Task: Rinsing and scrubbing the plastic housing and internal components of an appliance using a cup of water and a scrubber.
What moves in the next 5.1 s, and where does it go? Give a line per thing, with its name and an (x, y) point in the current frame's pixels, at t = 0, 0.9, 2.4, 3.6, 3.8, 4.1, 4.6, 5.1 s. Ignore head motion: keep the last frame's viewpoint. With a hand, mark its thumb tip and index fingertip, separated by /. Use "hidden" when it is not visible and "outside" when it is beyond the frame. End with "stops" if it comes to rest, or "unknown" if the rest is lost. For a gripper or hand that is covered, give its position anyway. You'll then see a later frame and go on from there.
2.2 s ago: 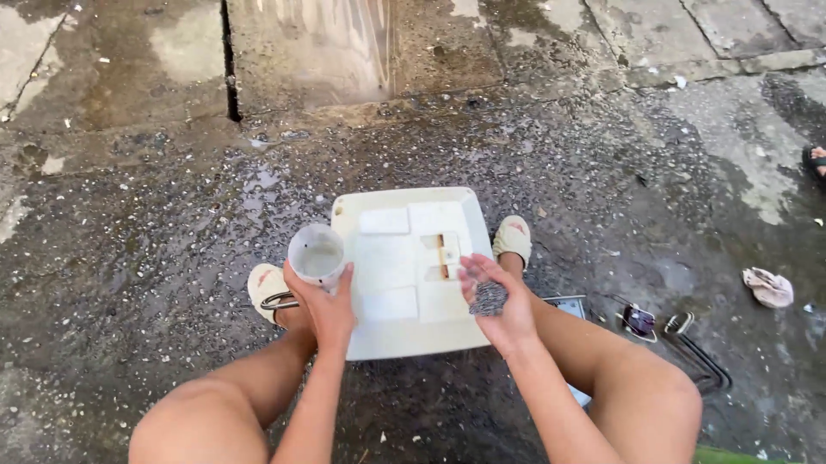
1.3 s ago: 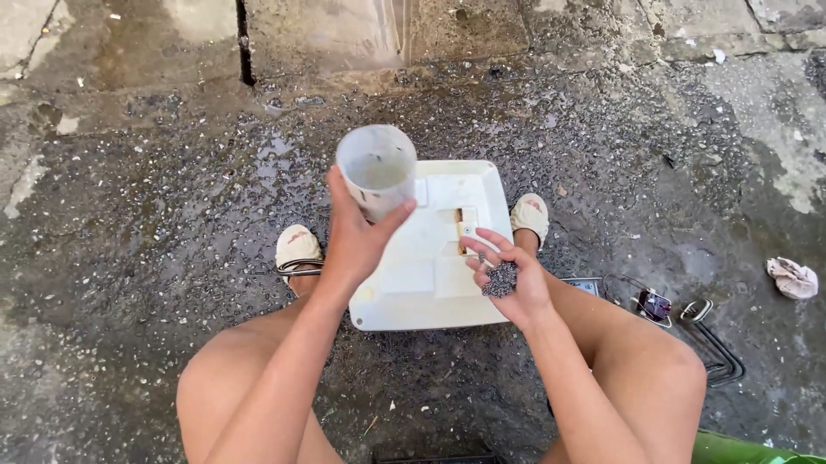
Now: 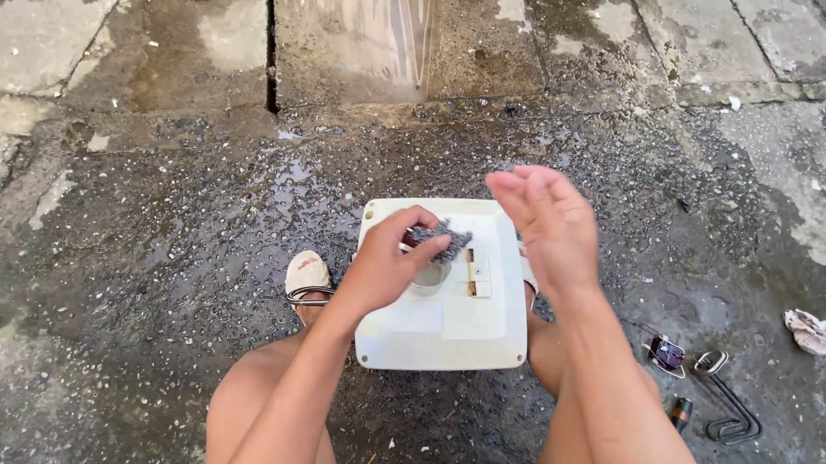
steel wool scrubber: (440, 241) (341, 203) (457, 236) (336, 117) (346, 150) (355, 170) (347, 164) (301, 193)
left hand: (444, 238)/(439, 227) (340, 199)/(333, 207) (441, 239)/(443, 221) (346, 113)/(338, 111) (355, 145)/(351, 144) (359, 166)/(357, 166) (351, 157)/(352, 160) (310, 189)/(305, 192)
right hand: (537, 178)/(519, 167) (475, 268)/(530, 148) (478, 232)/(477, 221) (427, 119)/(424, 109) (415, 122)/(411, 118) (399, 122)/(390, 106) (413, 152)/(415, 154) (429, 161)/(426, 160)

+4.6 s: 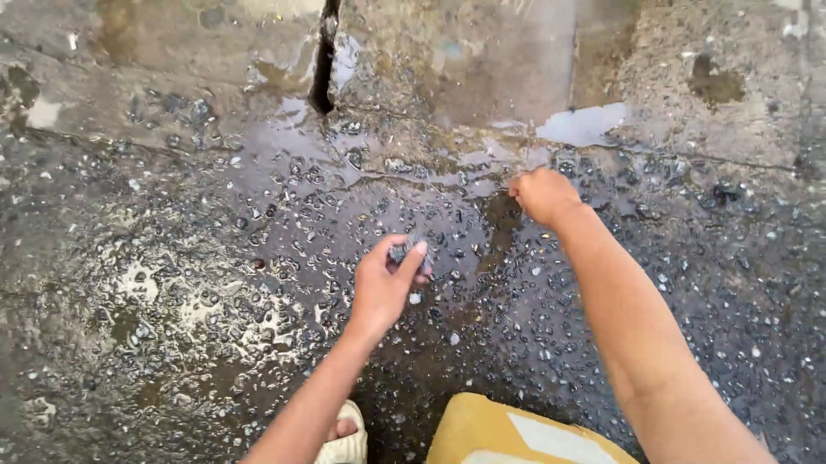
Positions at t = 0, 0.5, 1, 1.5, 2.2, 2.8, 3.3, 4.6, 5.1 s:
steel wool scrubber: (409, 258) (304, 331) (381, 326) (366, 324) outside outside outside outside outside
left hand: (422, 251)/(421, 245) (324, 334)/(316, 318) (398, 323)/(392, 311) (382, 315)/(378, 316) outside outside outside outside/(519, 453) outside
right hand: (520, 200)/(520, 200) (546, 230)/(540, 221) (523, 202)/(493, 177) (558, 230)/(546, 229) outside outside outside outside unknown

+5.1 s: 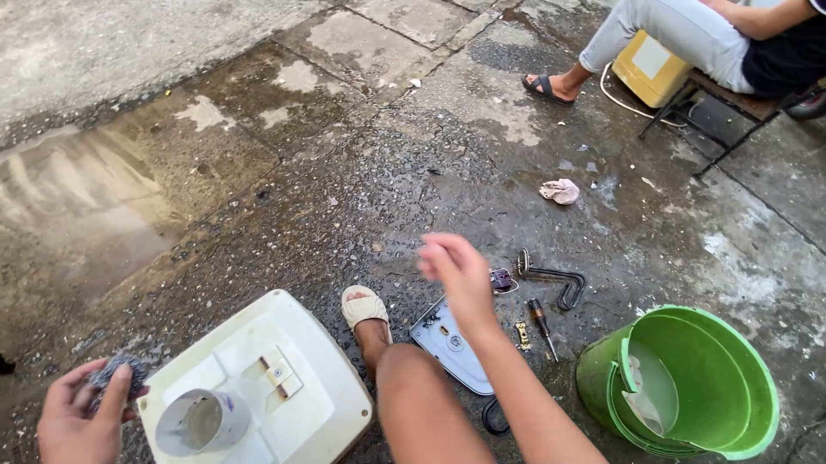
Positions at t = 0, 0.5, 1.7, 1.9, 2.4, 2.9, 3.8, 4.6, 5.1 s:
translucent white plastic cup: (200, 423) (200, 423) (171, 445) (186, 439) (190, 441) (199, 433) (174, 448) (84, 429) outside
steel wool scrubber: (119, 378) hidden hidden hidden hidden hidden (278, 435) (257, 429) (251, 432)
left hand: (126, 369)/(104, 364) (176, 404)/(177, 386) (211, 428)/(149, 458) (227, 424)/(157, 454) (228, 424)/(164, 451) (234, 423)/(169, 444) outside/(149, 432) outside/(65, 411) outside
right hand: (427, 251)/(422, 240) (182, 409)/(129, 404) (314, 391)/(321, 349) (294, 348)/(305, 316) (286, 331)/(299, 300) (284, 332)/(304, 299) (276, 448)/(267, 412) (261, 436)/(241, 400) (239, 438)/(233, 402)

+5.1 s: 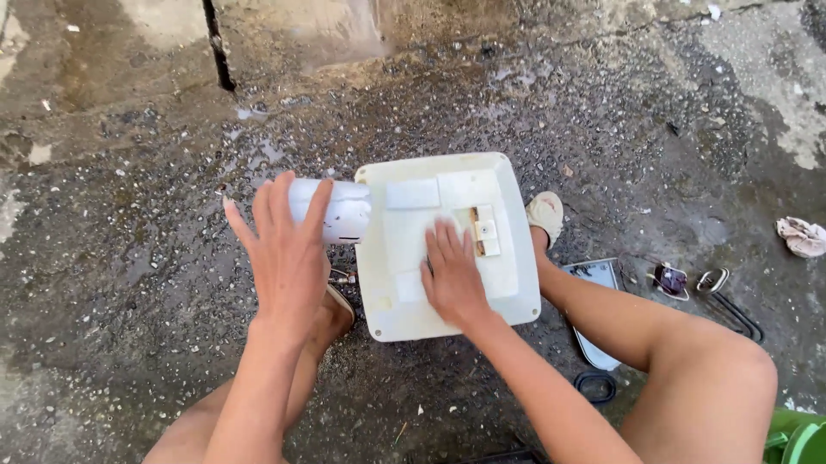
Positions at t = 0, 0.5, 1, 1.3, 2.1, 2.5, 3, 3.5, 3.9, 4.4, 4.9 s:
translucent white plastic cup: (330, 211) (354, 221) (375, 228) (399, 233) (387, 237) (387, 234) (385, 235) (387, 234) (388, 234) (387, 231) (384, 228)
steel wool scrubber: (430, 264) hidden hidden hidden hidden hidden hidden (483, 208) (485, 221) (458, 300) (455, 265)
left hand: (296, 243)/(324, 186) (338, 262)/(346, 195) (399, 268)/(352, 211) (430, 251)/(371, 230) (419, 249)/(359, 237) stops
right hand: (421, 262)/(425, 231) (441, 239)/(447, 209) (482, 326)/(472, 299) (460, 208)/(464, 182) (470, 222)/(475, 195) (482, 214)/(484, 187) (483, 207)/(489, 180) (484, 200)/(494, 174) (488, 219)/(494, 191) (455, 304)/(453, 270) (451, 264)/(452, 234)

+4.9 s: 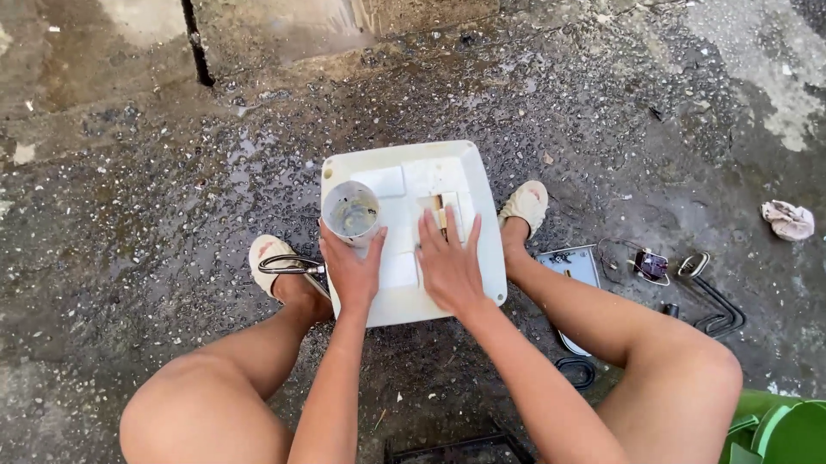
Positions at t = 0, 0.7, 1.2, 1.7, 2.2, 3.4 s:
translucent white plastic cup: (351, 214) (339, 215) (338, 222) (334, 258) (350, 221) (187, 182)
steel wool scrubber: (422, 249) (460, 264) (487, 275) (492, 280) (498, 285) hidden
left hand: (385, 232)/(324, 219) (376, 230)/(316, 220) (375, 234)/(321, 225) (318, 281)/(308, 256) (385, 230)/(331, 216) (251, 217)/(152, 182)
right hand: (417, 248)/(420, 218) (490, 273)/(501, 249) (486, 273)/(497, 251) (494, 260)/(510, 235) (495, 286)/(513, 265) (327, 265)/(316, 239)

